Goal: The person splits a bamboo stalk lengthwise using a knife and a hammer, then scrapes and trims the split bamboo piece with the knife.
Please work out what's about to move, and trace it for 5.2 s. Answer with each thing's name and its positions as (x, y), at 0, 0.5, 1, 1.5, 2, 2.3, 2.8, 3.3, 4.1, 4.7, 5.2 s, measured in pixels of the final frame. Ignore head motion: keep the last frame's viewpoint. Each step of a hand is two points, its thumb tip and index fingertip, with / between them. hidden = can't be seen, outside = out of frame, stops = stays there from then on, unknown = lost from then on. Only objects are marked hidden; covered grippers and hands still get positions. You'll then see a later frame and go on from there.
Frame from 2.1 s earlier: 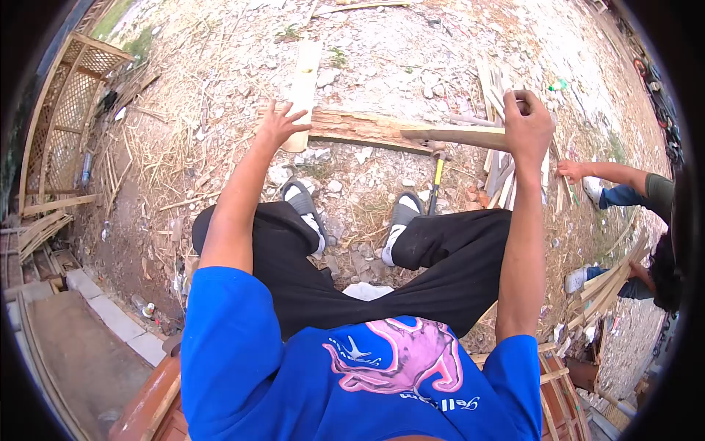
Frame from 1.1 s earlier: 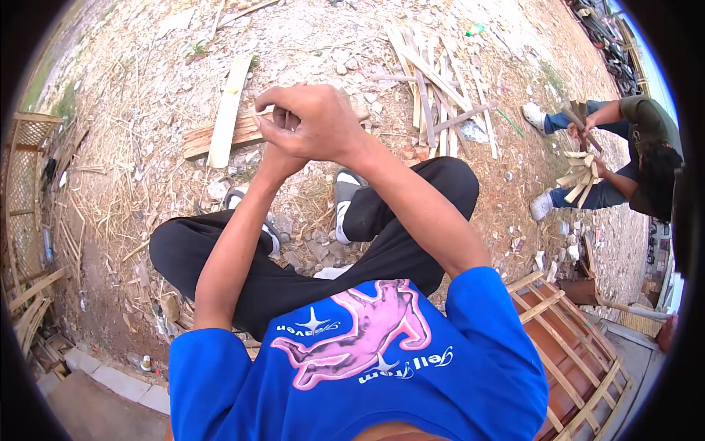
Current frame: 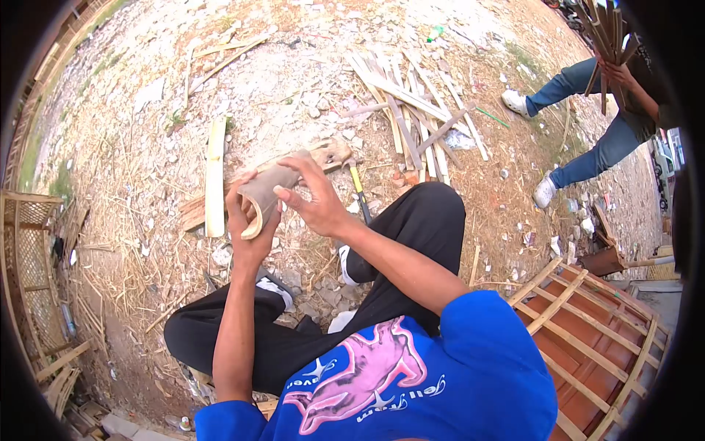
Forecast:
half bamboo stalk with grey-brown outside: (273, 187) (358, 179) (294, 175) (287, 206) (306, 211) (303, 195) (304, 138) (276, 145) (251, 178) (254, 168) (249, 164)
long knife with black wrapped handle: (275, 282) (275, 282) (275, 282) (275, 282) (275, 282) (212, 288) (173, 269) (65, 193) (223, 108) (258, 31) (315, 109)
left hand: (281, 205)/(249, 173) (284, 235)/(275, 197) (277, 249)/(276, 218) (282, 275)/(285, 231) (152, 335)/(140, 333) (248, 333)/(234, 333) (193, 334)/(184, 333) (112, 226)/(76, 224) (256, 183)/(233, 176) (256, 183)/(237, 172) (259, 160)/(242, 142)
right hand: (277, 196)/(290, 154) (360, 154)/(351, 159) (296, 217)/(309, 174) (283, 220)/(291, 209) (305, 196)/(302, 212) (304, 184)/(301, 187) (330, 100)/(326, 104) (276, 114)/(285, 129) (229, 135)/(247, 150) (207, 57)/(212, 61) (299, 223)/(312, 191)

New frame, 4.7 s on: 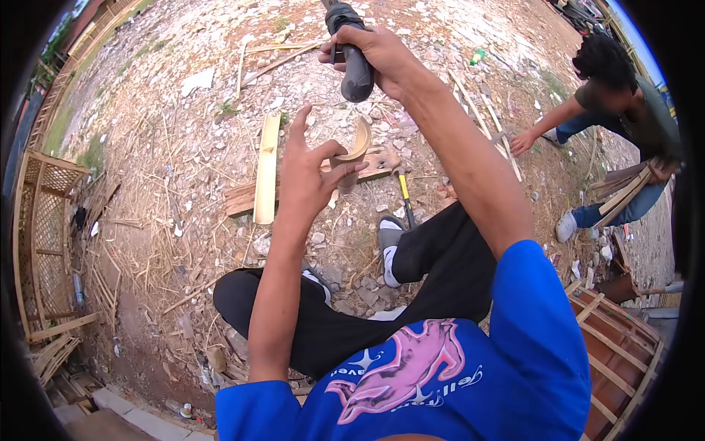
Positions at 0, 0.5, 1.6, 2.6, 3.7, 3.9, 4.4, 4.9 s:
half bamboo stalk with grey-brown outside: (354, 149) (342, 147) (351, 146) (350, 145) (355, 132) (354, 134) (353, 133) (360, 114)
long knife with black wrapped handle: (346, 33) (387, 113) (352, 142) (345, 140) (357, 124) (353, 129) (358, 129) (375, 113)
left hand: (353, 163)/(338, 150) (354, 145)/(337, 126) (368, 147)/(347, 141) (371, 149)/(339, 129) (378, 132)/(346, 125) (380, 135)/(346, 129) (378, 135)/(344, 126) (385, 127)/(349, 104)
right hand: (333, 41)/(330, 47) (395, 201)/(404, 177) (374, 228)/(387, 201) (374, 234)/(386, 204) (372, 222)/(385, 200) (370, 224)/(383, 200) (366, 215)/(381, 197) (368, 213)/(388, 189)

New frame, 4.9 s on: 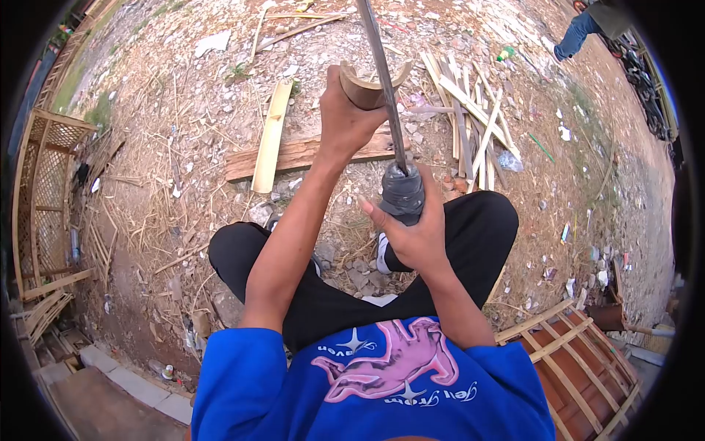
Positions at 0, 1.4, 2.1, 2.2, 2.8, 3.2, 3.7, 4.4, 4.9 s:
half bamboo stalk with grey-brown outside: (369, 93) (367, 98) (366, 113) (362, 113) (374, 111) (367, 116) (371, 127) (377, 139) (363, 126)
long knife with black wrapped handle: (388, 93) (384, 90) (393, 86) (387, 88) (390, 86) (379, 80) (389, 103) (386, 122) (366, 113)
left hand: (395, 110)/(359, 80) (390, 114)/(358, 94) (349, 93)/(356, 82) (330, 80)/(356, 84) (360, 77)/(363, 96) (355, 73)/(363, 90) (356, 87)/(364, 99) (419, 39)/(424, 10) (465, 35)/(465, 6)
right hand: (362, 201)/(389, 178) (376, 187)/(393, 167) (379, 178)/(393, 161) (376, 182)/(390, 164) (394, 185)/(400, 169) (393, 178)/(402, 162) (395, 200)/(398, 185) (395, 215)/(398, 194) (377, 202)/(384, 179)

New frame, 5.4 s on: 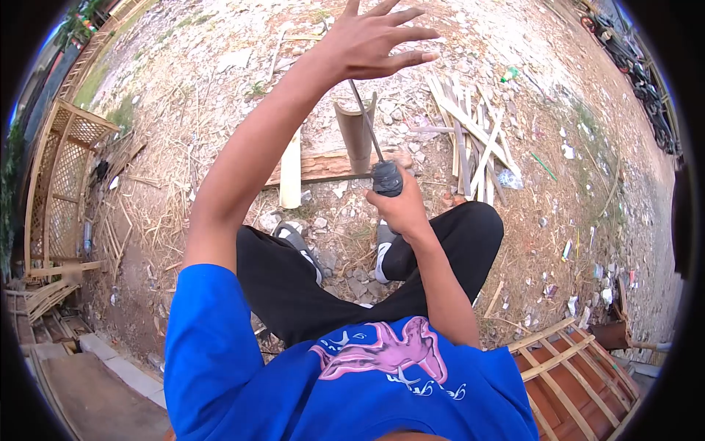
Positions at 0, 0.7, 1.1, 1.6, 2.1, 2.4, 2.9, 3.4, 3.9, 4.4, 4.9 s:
half bamboo stalk with grey-brown outside: (356, 132) (346, 139) (351, 140) (360, 134) (364, 137) (364, 138) (370, 127) (361, 148) (354, 145) (353, 137) (376, 150)
long knife with black wrapped handle: (366, 117) (370, 135) (370, 127) (384, 120) (384, 114) (386, 117) (388, 116) (366, 129) (369, 131) (370, 138) (366, 162)
left hand: (427, 52)/(435, 22) (410, 58)/(415, 34) (446, 44)/(459, 12) (458, 33)/(471, 7) (387, 58)/(376, 22) (363, 112)/(360, 114) (369, 106)/(360, 117) (376, 135)/(349, 135) (376, 134)/(348, 137) (373, 125)/(347, 130) (374, 144)/(347, 149)
right hand: (365, 193)/(374, 180) (362, 197)/(372, 185) (367, 197)/(378, 184) (375, 189)/(384, 177) (378, 190)/(386, 179) (388, 195)/(396, 186) (385, 196)/(393, 190) (374, 225)/(381, 211) (369, 230)/(379, 219) (368, 225)/(377, 214) (372, 241)/(382, 226)

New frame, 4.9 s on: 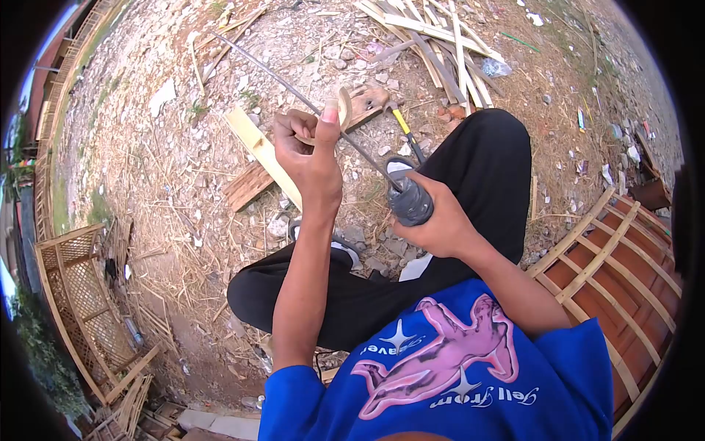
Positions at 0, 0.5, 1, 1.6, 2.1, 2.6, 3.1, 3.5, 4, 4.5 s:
half bamboo stalk with grey-brown outside: (339, 112) (342, 123) (340, 127) (334, 131) (323, 140) (314, 136) (314, 125) (323, 125) (310, 126) (320, 105)
long knife with black wrapped handle: (336, 130) (342, 125) (330, 121) (330, 121) (326, 123) (323, 124) (322, 114) (324, 120) (319, 115) (317, 98)
left hand: (333, 107)/(304, 131) (310, 110)/(313, 123) (302, 113)/(307, 120) (322, 129)/(314, 136) (334, 122)/(306, 145) (327, 114)/(303, 139) (335, 109)/(303, 121) (334, 118)/(308, 135) (324, 106)/(302, 120) (296, 106)/(301, 122)
right hand: (392, 222)/(395, 196) (400, 223)/(404, 203) (394, 212)/(399, 190) (392, 224)/(395, 206) (390, 232)/(394, 206) (383, 243)/(391, 216) (373, 226)/(383, 203) (382, 217)/(386, 204) (373, 205)/(380, 173) (380, 191)/(387, 179)

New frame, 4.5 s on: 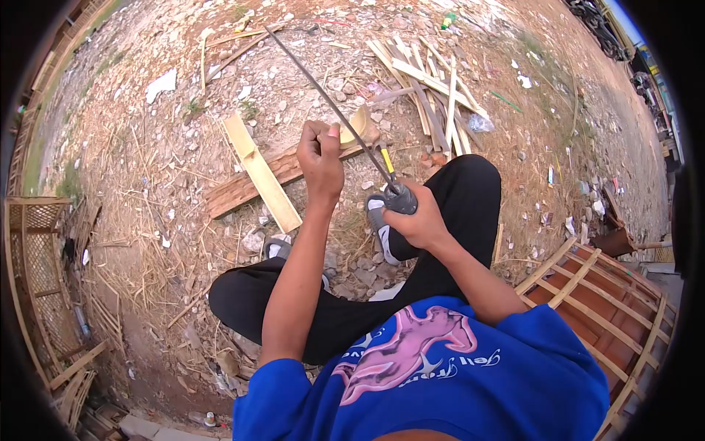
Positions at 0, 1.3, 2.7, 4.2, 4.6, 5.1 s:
half bamboo stalk with grey-brown outside: (352, 129) (341, 160) (340, 143) (346, 129) (340, 141) (340, 137)
long knife with black wrapped handle: (345, 122) (352, 164) (353, 143) (352, 111) (337, 120) (346, 111)
left hand: (332, 124)/(331, 140) (395, 109)/(392, 69) (386, 59)/(374, 43) (197, 368)/(79, 374) (207, 286)/(138, 269) (205, 264)/(151, 241)
right hand: (384, 213)/(390, 205) (384, 237)/(388, 230) (379, 203)/(383, 201) (383, 198)/(391, 195) (375, 212)/(380, 200) (371, 212)/(374, 189)

